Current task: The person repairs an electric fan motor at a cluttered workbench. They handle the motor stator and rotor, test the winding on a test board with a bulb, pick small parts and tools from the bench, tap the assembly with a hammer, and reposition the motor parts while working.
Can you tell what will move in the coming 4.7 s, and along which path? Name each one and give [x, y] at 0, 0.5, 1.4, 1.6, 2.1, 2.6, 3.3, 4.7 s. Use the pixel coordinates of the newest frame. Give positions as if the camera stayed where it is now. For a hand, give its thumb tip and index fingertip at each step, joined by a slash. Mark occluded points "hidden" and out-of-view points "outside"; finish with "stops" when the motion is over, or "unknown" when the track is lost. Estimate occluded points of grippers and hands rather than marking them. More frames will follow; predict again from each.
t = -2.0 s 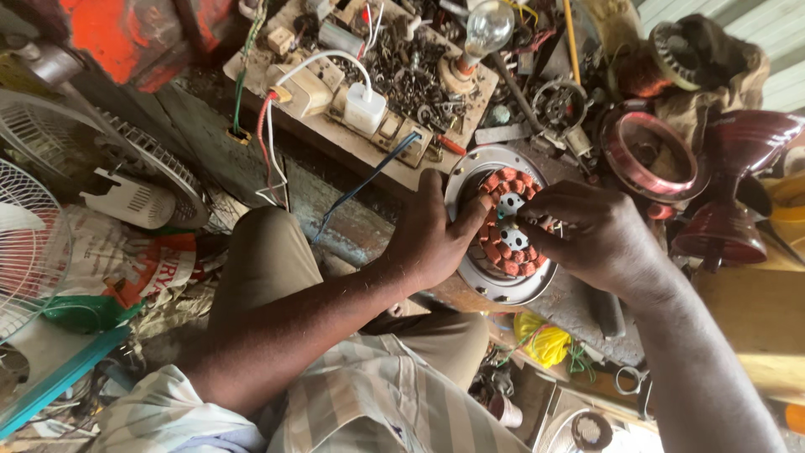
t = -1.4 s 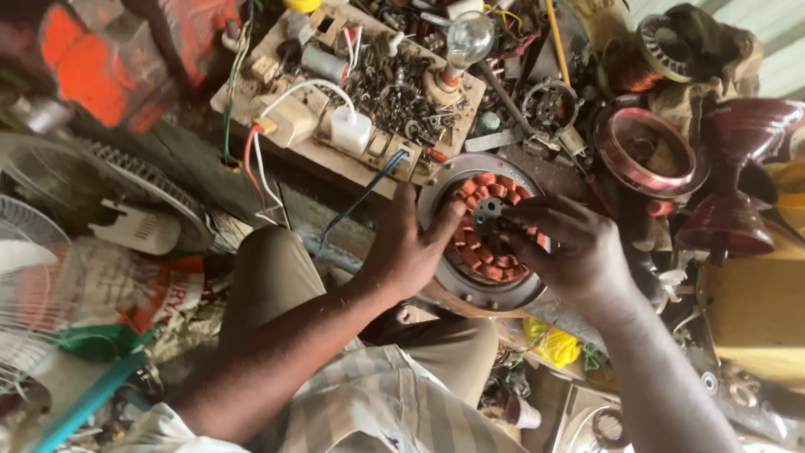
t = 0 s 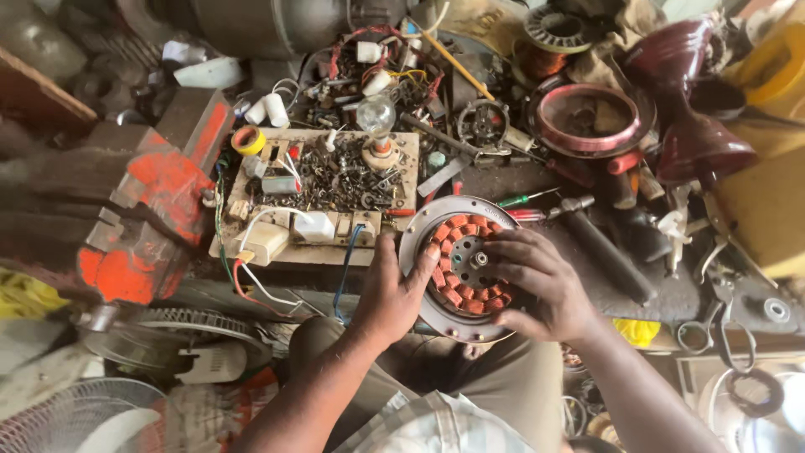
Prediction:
fan motor stator with copper windings and round metal cover: [465, 267] [476, 266] [466, 248] [464, 247] [451, 245] [446, 256] [435, 257] [465, 252]
left hand: [432, 249]/[413, 236] [457, 255]/[462, 232] [455, 242]/[458, 233] [451, 237]/[451, 230] [441, 240]/[433, 219] [436, 250]/[420, 208] [429, 253]/[417, 213] [410, 230]/[401, 205]
right hand: [496, 316]/[492, 265] [489, 328]/[484, 265] [480, 313]/[478, 246] [473, 311]/[474, 243] [474, 322]/[462, 245] [474, 339]/[456, 253] [464, 338]/[444, 255] [517, 317]/[518, 248]

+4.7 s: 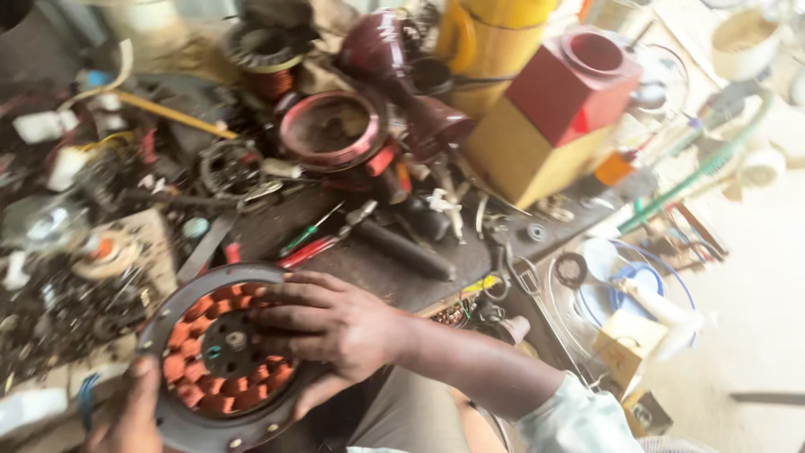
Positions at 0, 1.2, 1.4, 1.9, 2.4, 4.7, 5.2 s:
fan motor stator with copper windings and round metal cover: [226, 356] [264, 367] [255, 340] [272, 301] [258, 299] hidden hidden
small steel ball bearing: [535, 233] [547, 231] [552, 227] hidden hidden hidden hidden
left hand: [157, 355]/[135, 328] [177, 393]/[179, 366] [170, 369]/[183, 345] [213, 326]/[220, 308] [208, 339]/[189, 306] unknown
right hand: [295, 417]/[259, 342] [528, 237]/[546, 211] [537, 231]/[559, 209] [451, 196]/[450, 184] [427, 188]/[425, 188] unknown

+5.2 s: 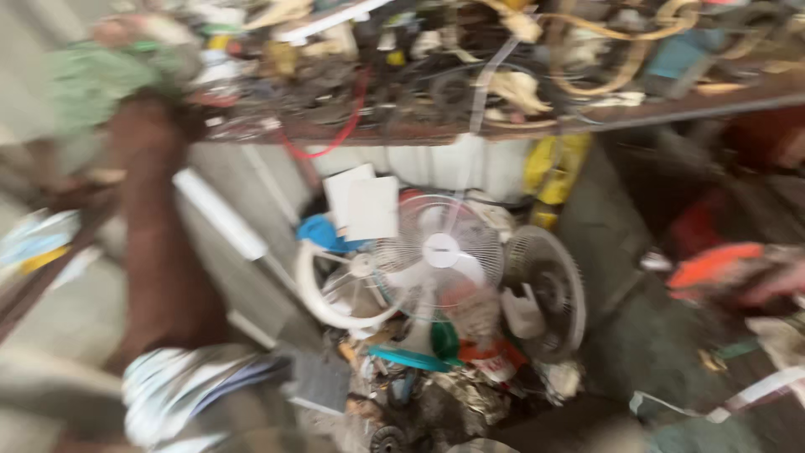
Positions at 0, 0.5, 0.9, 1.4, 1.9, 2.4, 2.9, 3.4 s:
left hand: [187, 122]/[162, 106] [651, 347]/[660, 298] outside outside outside outside outside [731, 152]/[756, 114]

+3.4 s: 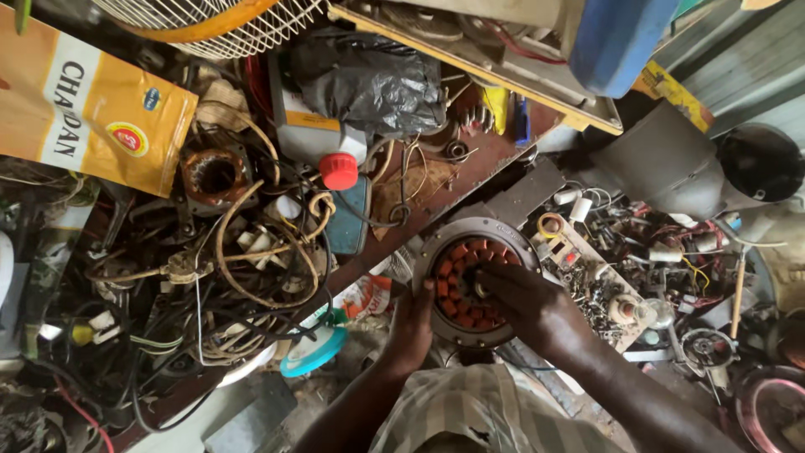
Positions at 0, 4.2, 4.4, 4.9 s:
fan motor stator with copper windings and round metal cover: [477, 282] [481, 281] [476, 282] [459, 282]
heavy dark steel hammer: hidden hidden [603, 332] [514, 278]
left hand: [432, 298]/[435, 269] [445, 298]/[438, 273] [435, 293]/[443, 281] [417, 288]/[433, 282]
right hand: [492, 302]/[481, 276] [656, 406]/[665, 376] [618, 389]/[620, 352] [537, 326]/[539, 309]

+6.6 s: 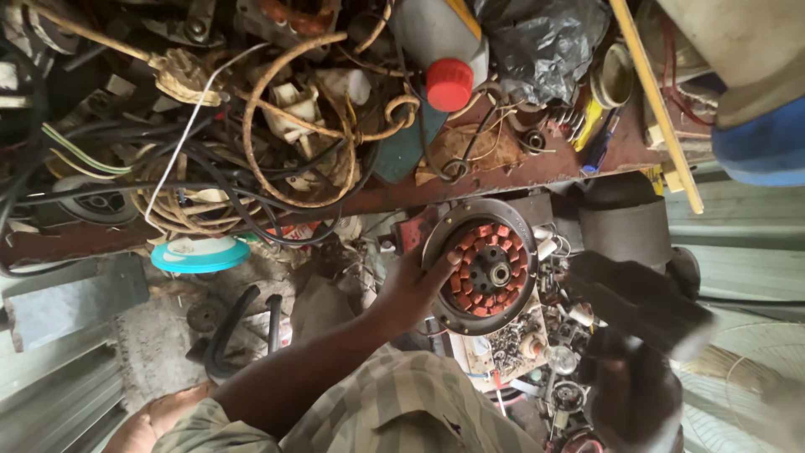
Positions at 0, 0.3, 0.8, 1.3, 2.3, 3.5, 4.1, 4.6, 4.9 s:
heavy dark steel hammer: [635, 306] [541, 283] [573, 284] [628, 297] [537, 278] [533, 270] [636, 317] [629, 290] [530, 272]
right hand: [594, 356]/[594, 326] [546, 336]/[544, 320] [569, 341]/[570, 320] [598, 344]/[595, 314] [545, 328]/[544, 310] [558, 321]/[554, 302] [570, 329]/[566, 309] [614, 332]/[605, 310] [551, 318]/[550, 302]

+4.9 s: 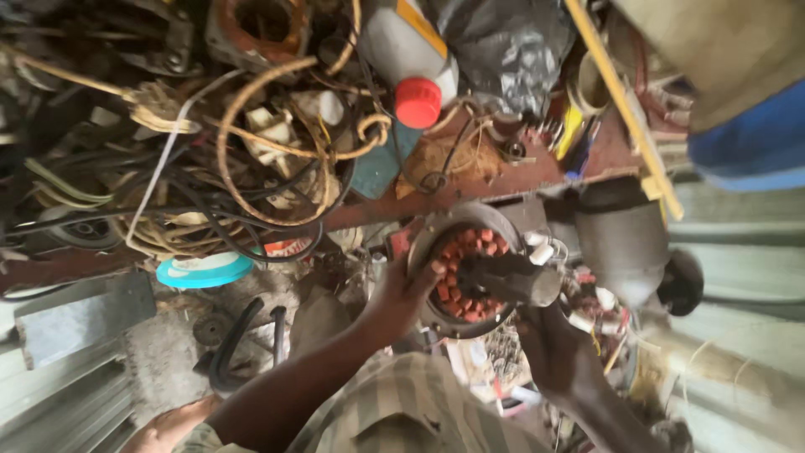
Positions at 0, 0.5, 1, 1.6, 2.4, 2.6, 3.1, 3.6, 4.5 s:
fan motor stator with copper windings and round metal cover: [468, 269] [467, 269] [468, 270] [470, 271] [471, 266] [472, 271] [470, 269] [470, 270] [622, 375]
small steel ball bearing: [478, 273] [481, 273] [481, 275] [483, 273] [484, 275] [484, 275] [481, 271] [471, 274] [638, 386]
heavy dark steel hammer: [511, 281] [640, 304] [529, 275] [605, 311] [510, 281] [529, 272] [573, 305] [583, 392] hidden
left hand: [438, 263]/[440, 252] [436, 263]/[436, 258] [438, 267]/[436, 257] [439, 261]/[441, 257] [441, 264]/[444, 256] [443, 267]/[442, 254] [431, 270]/[431, 264] [443, 267]/[441, 256] [602, 371]/[584, 341]
right hand: [532, 326]/[532, 311] [619, 355]/[608, 332] [548, 329]/[542, 306] [557, 333]/[553, 326] [537, 328]/[538, 316] [553, 327]/[546, 316] [578, 360]/[571, 347] [584, 437]/[596, 410] [661, 382]/[683, 373]

